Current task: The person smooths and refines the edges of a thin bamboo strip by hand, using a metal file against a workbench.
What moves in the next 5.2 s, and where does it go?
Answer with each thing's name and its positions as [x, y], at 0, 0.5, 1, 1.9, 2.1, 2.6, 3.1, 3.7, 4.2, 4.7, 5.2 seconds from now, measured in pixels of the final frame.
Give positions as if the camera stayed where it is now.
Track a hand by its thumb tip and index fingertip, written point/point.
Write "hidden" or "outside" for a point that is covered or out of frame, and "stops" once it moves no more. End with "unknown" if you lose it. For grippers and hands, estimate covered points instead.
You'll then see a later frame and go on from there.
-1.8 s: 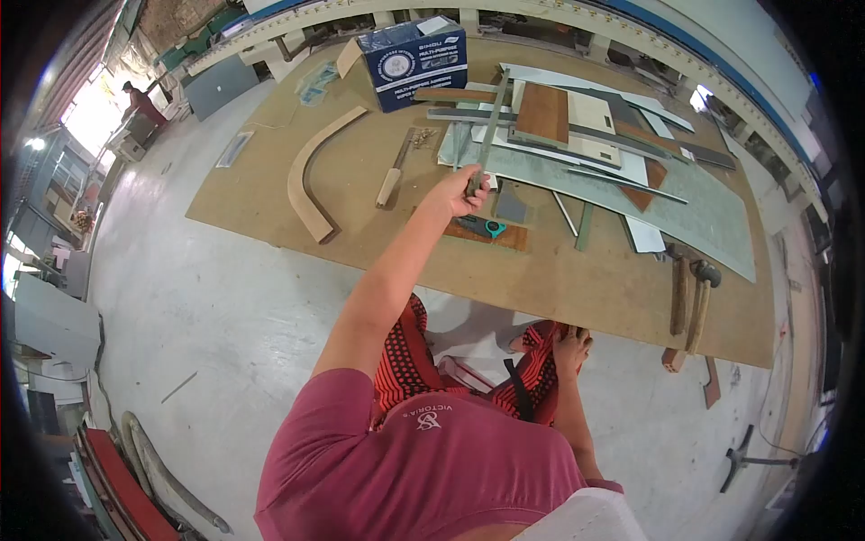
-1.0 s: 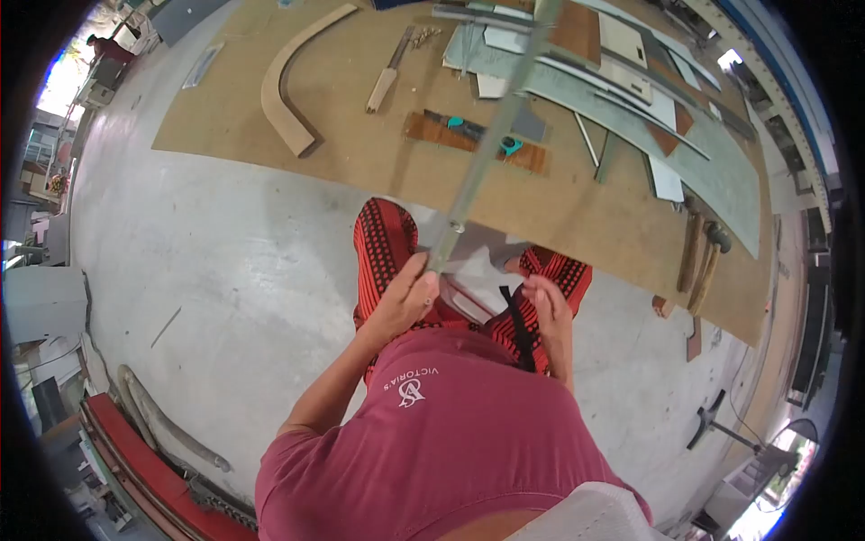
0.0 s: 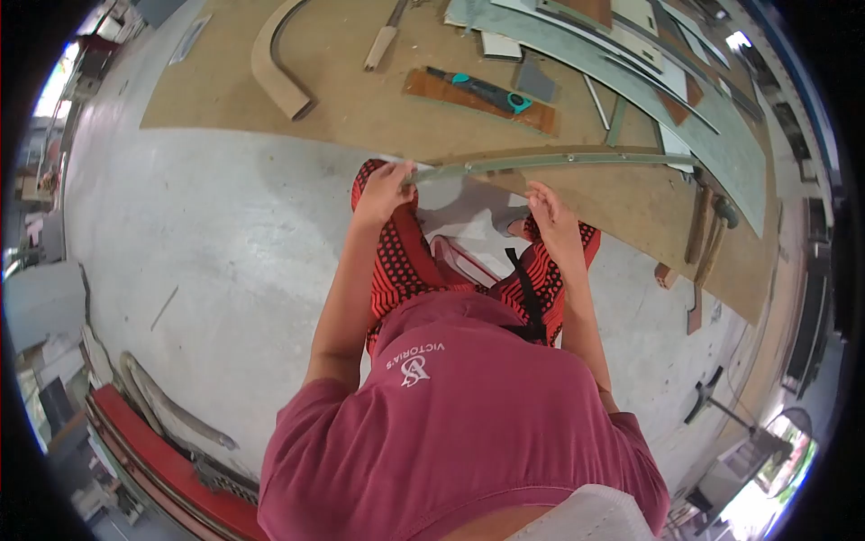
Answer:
left hand: [408, 163]/[414, 172] [395, 166]/[411, 166] [403, 166]/[416, 170] [402, 167]/[415, 174] [404, 165]/[417, 172] [403, 162]/[416, 171] [405, 161]/[416, 172] [405, 163]/[417, 173] [406, 164]/[414, 171] [400, 159]/[410, 167] [389, 142]/[396, 147]
right hand: [533, 199]/[533, 183] [416, 185]/[415, 166] [416, 172]/[426, 165] [414, 198]/[419, 191] [488, 145]/[494, 141] [478, 158]/[484, 147] [495, 140]/[501, 135] [573, 150]/[579, 142] [574, 149]/[580, 151] [599, 121]/[606, 117] [617, 151]/[622, 149]

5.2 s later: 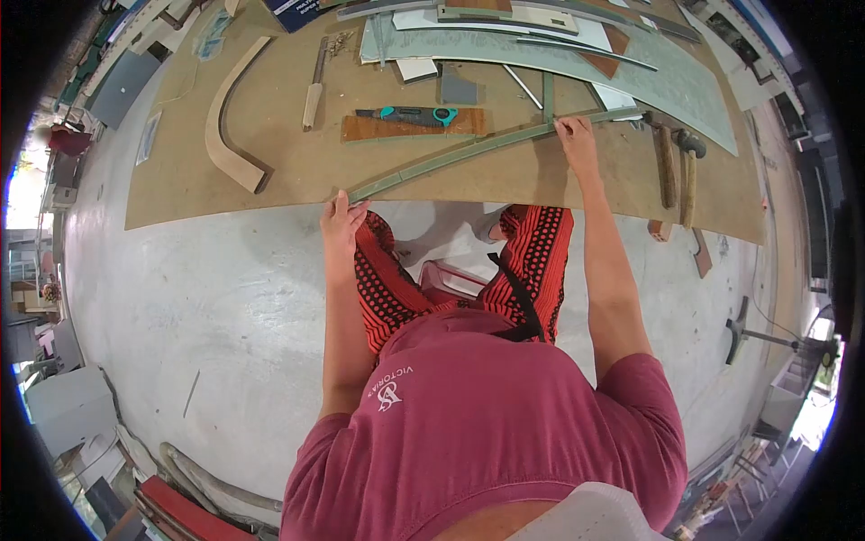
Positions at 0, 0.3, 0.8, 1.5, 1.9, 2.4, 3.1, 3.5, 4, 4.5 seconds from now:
long thin green strip: [497, 142] [498, 146] [505, 159] [510, 173] [509, 178] [513, 173] [503, 161] [503, 161] [503, 161] [520, 156]
metal file with wooden handle: [318, 83] [318, 83] [318, 83] [318, 83] [318, 83] [318, 83] [315, 82] [324, 124] [502, 180] [519, 216]
left hand: [340, 191]/[349, 193] [343, 201]/[353, 203] [350, 223]/[359, 225] [370, 243]/[376, 245] [369, 242]/[375, 244] [372, 231]/[377, 233] [319, 110]/[303, 111] [330, 152]/[335, 158] [468, 255]/[465, 250] [385, 207]/[371, 191]
right hand: [553, 125]/[559, 122] [553, 119]/[558, 116] [622, 125]/[625, 125] [629, 106]/[635, 107] [605, 90]/[614, 84] [539, 180]/[548, 162] [537, 182]/[537, 164] [537, 184]/[537, 165] [473, 220]/[465, 208] [512, 257]/[511, 254]

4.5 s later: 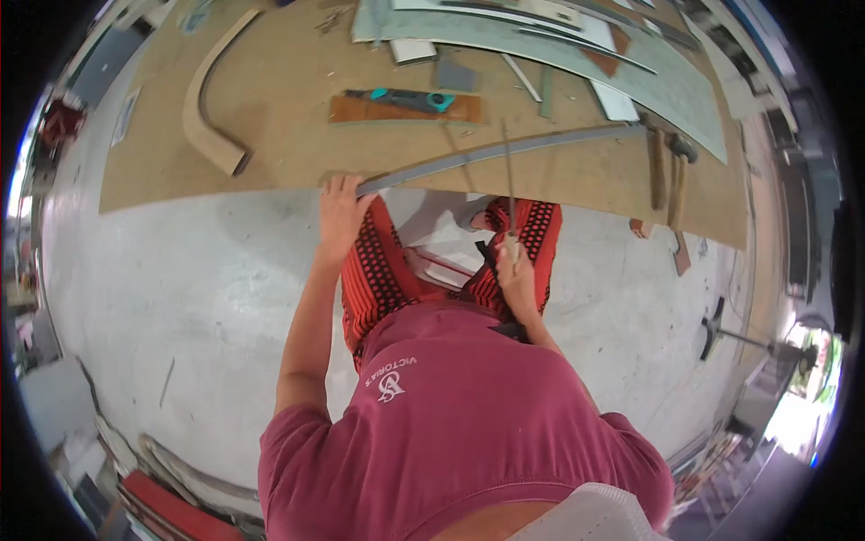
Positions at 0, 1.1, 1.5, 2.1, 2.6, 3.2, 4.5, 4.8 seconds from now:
long thin green strip: [511, 147] [549, 128] [528, 132] [540, 133] [540, 132] [540, 132] [539, 129] [544, 126]
metal file with wooden handle: [512, 210] [511, 209] [479, 205] [464, 214] [466, 222] [458, 207] [450, 192] [445, 187]
left hand: [372, 195]/[358, 177] [452, 170]/[437, 149] [430, 178]/[419, 163] [435, 180]/[428, 165] [433, 180]/[429, 160] [434, 181]/[428, 168] stops
right hand: [503, 251]/[501, 248] [511, 265]/[524, 236] [495, 266]/[497, 235] [485, 271]/[481, 240] [486, 282]/[481, 249] [481, 268]/[474, 234] [467, 247]/[459, 215] [466, 247]/[459, 215]

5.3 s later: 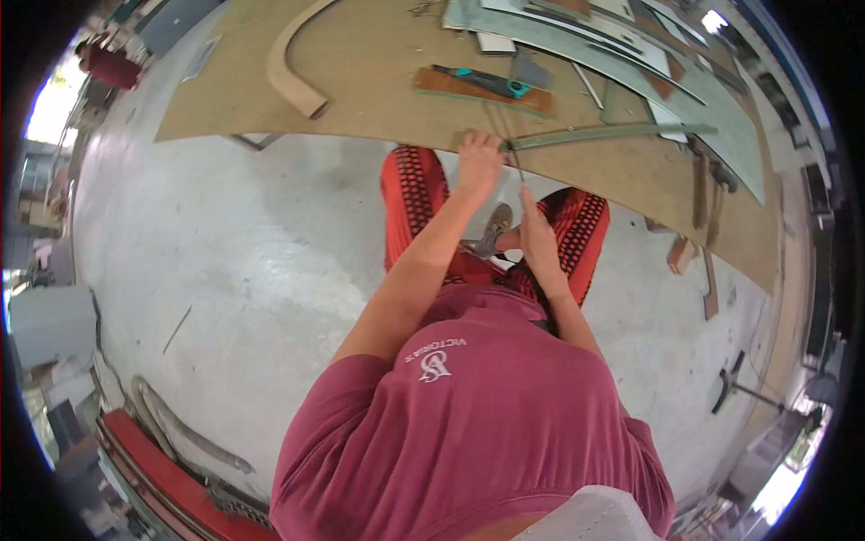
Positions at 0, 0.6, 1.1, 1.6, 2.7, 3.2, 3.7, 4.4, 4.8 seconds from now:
metal file with wooden handle: [518, 162] [518, 162] [523, 178] [520, 164] [542, 199] [575, 190] [566, 192] stops
left hand: [503, 157]/[498, 142] [503, 155]/[500, 143] [501, 155]/[499, 143] [504, 154]/[500, 141] [504, 157]/[501, 142] [548, 154]/[547, 134] [545, 154]/[542, 137] stops
right hand: [526, 222]/[529, 186] [528, 219]/[528, 187] [536, 235]/[534, 203] [534, 216]/[532, 184] [554, 251]/[553, 222] [575, 246]/[583, 219] [573, 247]/[577, 219] [569, 254]/[570, 229] [572, 251]/[574, 218]

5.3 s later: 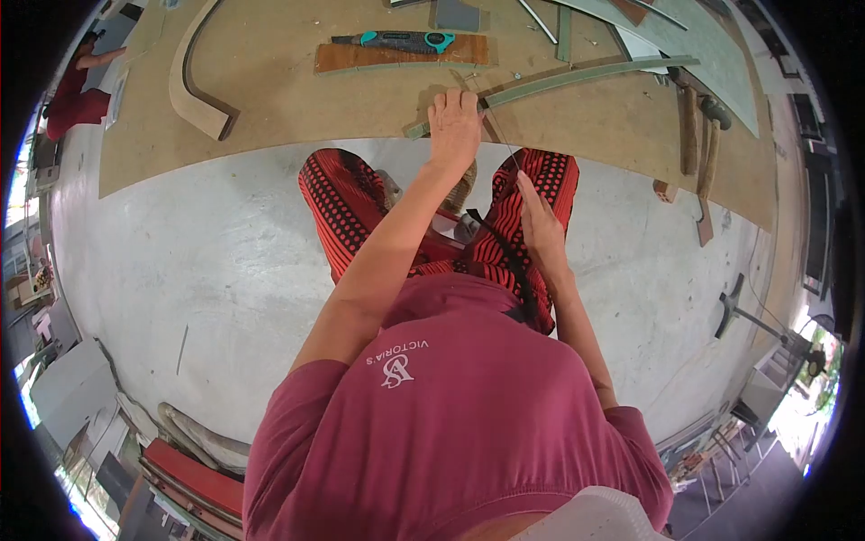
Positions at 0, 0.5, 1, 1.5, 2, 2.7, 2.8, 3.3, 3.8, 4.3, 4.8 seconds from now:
long thin green strip: [557, 80] [557, 81] [557, 82] [556, 81] [559, 82] [475, 84] [480, 83] [486, 101] stops
metal file with wooden handle: [504, 143] [508, 154] [510, 161] [505, 146] [532, 174] [528, 145] [519, 143] [513, 157] [504, 161] [493, 142] [501, 162]
left hand: [481, 116]/[472, 101] [480, 114]/[471, 101] [479, 117]/[472, 102] [479, 116]/[472, 101] [478, 117]/[472, 99] [462, 107]/[447, 76] [478, 97]/[468, 70] [477, 110]/[473, 92] stops
right hand: [529, 216]/[526, 180] [524, 217]/[522, 185] [527, 226]/[524, 193] [522, 210]/[520, 179] [535, 241]/[541, 211] [531, 213]/[537, 185] [525, 212]/[533, 180] [519, 228]/[526, 193] [512, 229]/[518, 194] [508, 217]/[510, 183] [513, 233]/[514, 199]

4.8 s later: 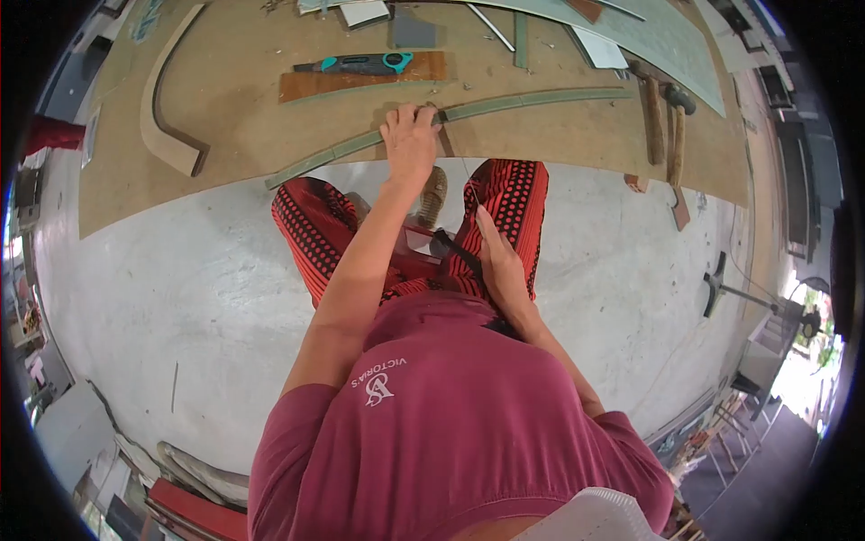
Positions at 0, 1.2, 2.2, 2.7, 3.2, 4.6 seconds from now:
long thin green strip: [449, 114] [447, 115] [463, 109] [478, 106] [478, 106] [433, 122]
metal file with wooden handle: [466, 176] [464, 168] [589, 209] [618, 256] [626, 237] [521, 176]
left hand: [437, 128]/[433, 111] [438, 136]/[435, 119] [524, 124]/[522, 97] [613, 114]/[614, 106] [614, 121]/[618, 114] [485, 119]/[483, 100]
right hand: [486, 245]/[483, 211] [489, 236]/[483, 203] [568, 261]/[588, 238] [585, 300]/[605, 283] [591, 288]/[616, 267] [529, 242]/[534, 206]

